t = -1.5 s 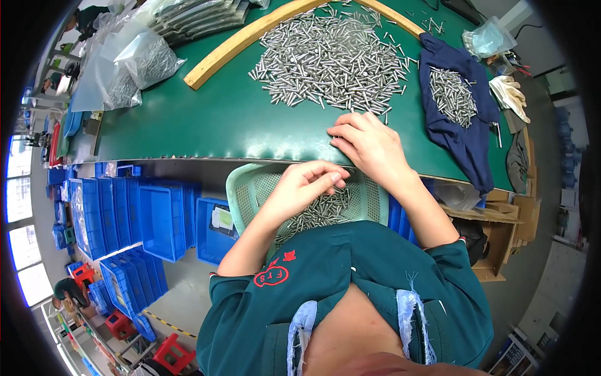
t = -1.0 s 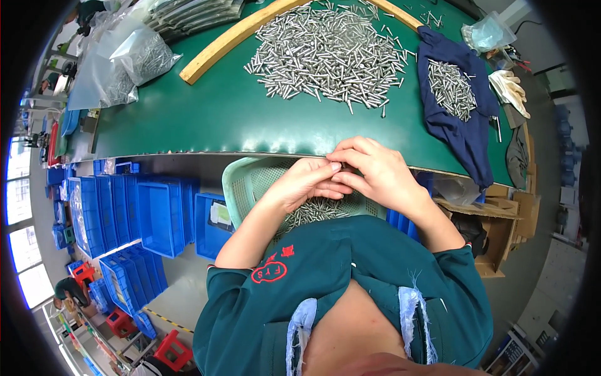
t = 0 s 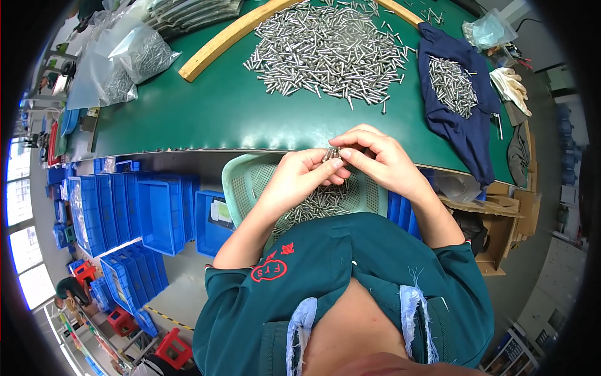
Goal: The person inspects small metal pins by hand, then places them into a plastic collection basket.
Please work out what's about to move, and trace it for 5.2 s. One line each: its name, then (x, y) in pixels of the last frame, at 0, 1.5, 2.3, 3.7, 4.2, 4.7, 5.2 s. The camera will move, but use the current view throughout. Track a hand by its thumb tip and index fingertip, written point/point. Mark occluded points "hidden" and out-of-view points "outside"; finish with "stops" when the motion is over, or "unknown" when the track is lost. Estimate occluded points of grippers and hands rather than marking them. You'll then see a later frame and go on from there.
bunch of small metal pins: hidden (326, 121) (328, 131) (327, 138) (341, 156) (344, 159) (337, 155)
left hand: (337, 159)/(342, 165) (320, 125)/(321, 114) (314, 131)/(316, 123) (312, 146)/(316, 137) (332, 155)/(350, 162) (343, 164)/(352, 166) (337, 156)/(348, 160)
right hand: (345, 153)/(336, 146) (336, 130)/(335, 115) (335, 139)/(337, 133) (325, 143)/(326, 129) (349, 159)/(344, 150) (352, 162)/(339, 141) (351, 160)/(338, 127)

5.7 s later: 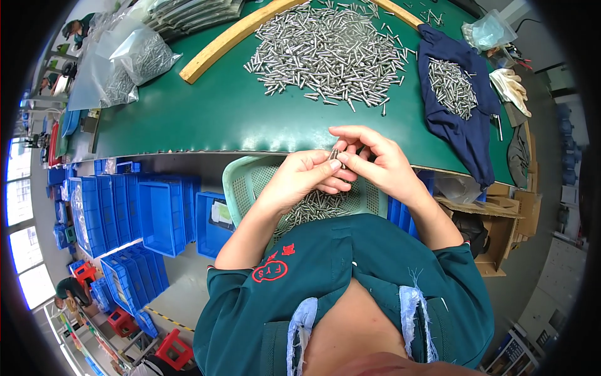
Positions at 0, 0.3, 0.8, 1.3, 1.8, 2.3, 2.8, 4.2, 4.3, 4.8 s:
small metal pin: hidden hidden (316, 149) (325, 149) (325, 149) (421, 88) hidden hidden hidden hidden
left hand: (336, 158)/(346, 163) (336, 159)/(344, 163) (313, 149)/(327, 158) (323, 152)/(341, 168) (324, 156)/(331, 167) (326, 167)/(331, 156) (309, 114)/(305, 104) (309, 127)/(311, 121) (312, 127)/(316, 120) (320, 133)/(320, 123)
right hand: (348, 157)/(334, 130) (342, 152)/(328, 132) (338, 149)/(328, 141) (335, 150)/(327, 148) (336, 150)/(327, 149) (428, 86)/(421, 83) (361, 127)/(358, 116) (336, 136)/(339, 125) (333, 134)/(336, 120) (330, 139)/(334, 117)

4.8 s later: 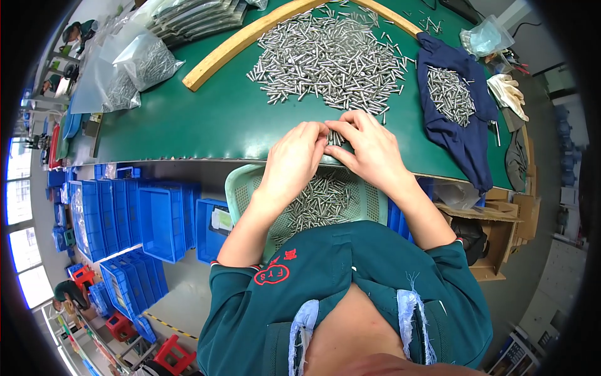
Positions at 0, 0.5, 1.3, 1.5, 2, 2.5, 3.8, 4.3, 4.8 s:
bunch of small metal pins: (335, 139) (336, 144) (340, 167) (341, 168) (335, 156) (333, 156) (327, 152) (331, 158) (339, 167)
left hand: (322, 142)/(321, 132) (319, 146)/(319, 136) (342, 171)/(352, 177) (341, 173)/(350, 176) (337, 163)/(344, 167) (332, 163)/(339, 165) (330, 157)/(341, 162) (335, 164)/(346, 169) (338, 179)/(346, 178)
right hand: (331, 148)/(335, 126) (330, 151)/(333, 137) (352, 173)/(341, 157) (352, 172)/(339, 152) (349, 162)/(336, 136) (347, 159)/(334, 134) (446, 95)/(447, 88) (349, 142)/(339, 137) (340, 155)/(327, 146)

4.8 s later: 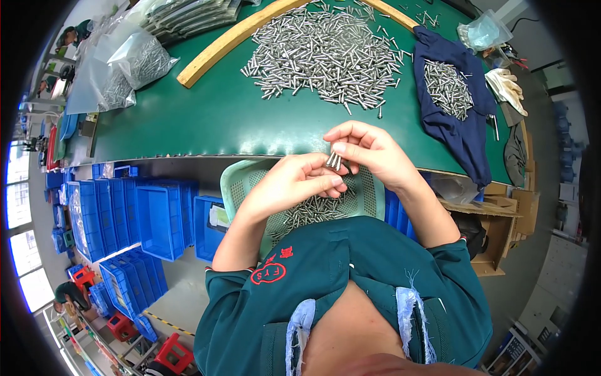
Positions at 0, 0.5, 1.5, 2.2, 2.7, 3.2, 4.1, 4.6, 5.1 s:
bunch of small metal pins: (334, 161) (359, 152) hidden hidden hidden hidden hidden hidden hidden
bunch of small metal pins: hidden hidden (358, 121) (323, 131) (323, 134) (331, 141) (327, 162) stops
left hand: (333, 173)/(342, 172) (309, 155)/(318, 152) (354, 124)/(352, 112) (317, 132)/(312, 124) (308, 142)/(307, 132) (327, 166)/(339, 169) (329, 167)/(340, 163) (328, 163)/(337, 164) (332, 168)/(335, 170)
right hand: (336, 148)/(322, 140) (354, 137)/(340, 123) (365, 130)/(368, 120) (335, 138)/(339, 133) (322, 140)/(326, 127) (335, 143)/(334, 135) (341, 168)/(329, 146) (339, 165)/(328, 152) (341, 167)/(332, 130)

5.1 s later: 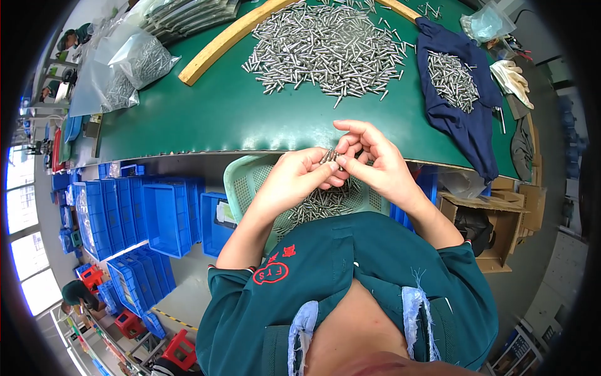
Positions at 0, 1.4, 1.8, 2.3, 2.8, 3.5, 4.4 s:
left hand: (336, 163)/(340, 165) (322, 169)/(332, 168) (283, 155)/(296, 150) (232, 173)/(231, 159) (315, 212)/(307, 189) (280, 190)/(280, 176) (320, 68)/(307, 30)
right hand: (345, 162)/(336, 125) (341, 144)/(326, 149) (342, 153)/(331, 143) (333, 194)/(330, 180) (330, 210)/(325, 182) (330, 205)/(318, 188) (350, 63)/(356, 43)

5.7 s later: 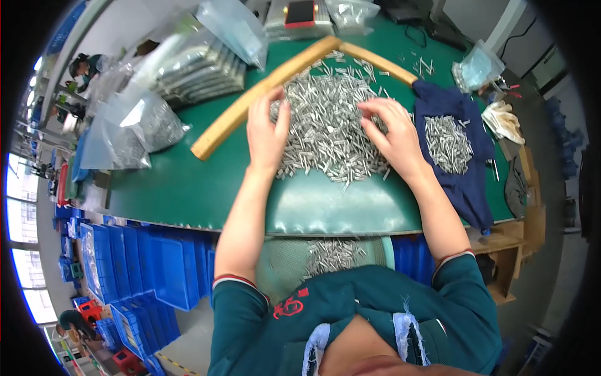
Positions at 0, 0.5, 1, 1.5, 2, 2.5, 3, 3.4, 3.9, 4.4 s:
left hand: (286, 104)/(280, 92) (292, 107)/(285, 95) (349, 151)/(339, 127) (336, 136)/(333, 130) (348, 136)/(350, 124) (348, 134)/(350, 124) (331, 120)/(324, 104) (350, 147)/(334, 122) (381, 180)/(380, 162) (371, 163)/(368, 156)
right hand: (362, 123)/(361, 110) (353, 141)/(356, 122) (354, 140)/(356, 126) (350, 140)/(351, 130) (352, 132)/(347, 124) (352, 141)/(347, 129) (365, 124)/(363, 119) (357, 132)/(361, 127) (384, 108)/(388, 102) (386, 108)/(388, 103)

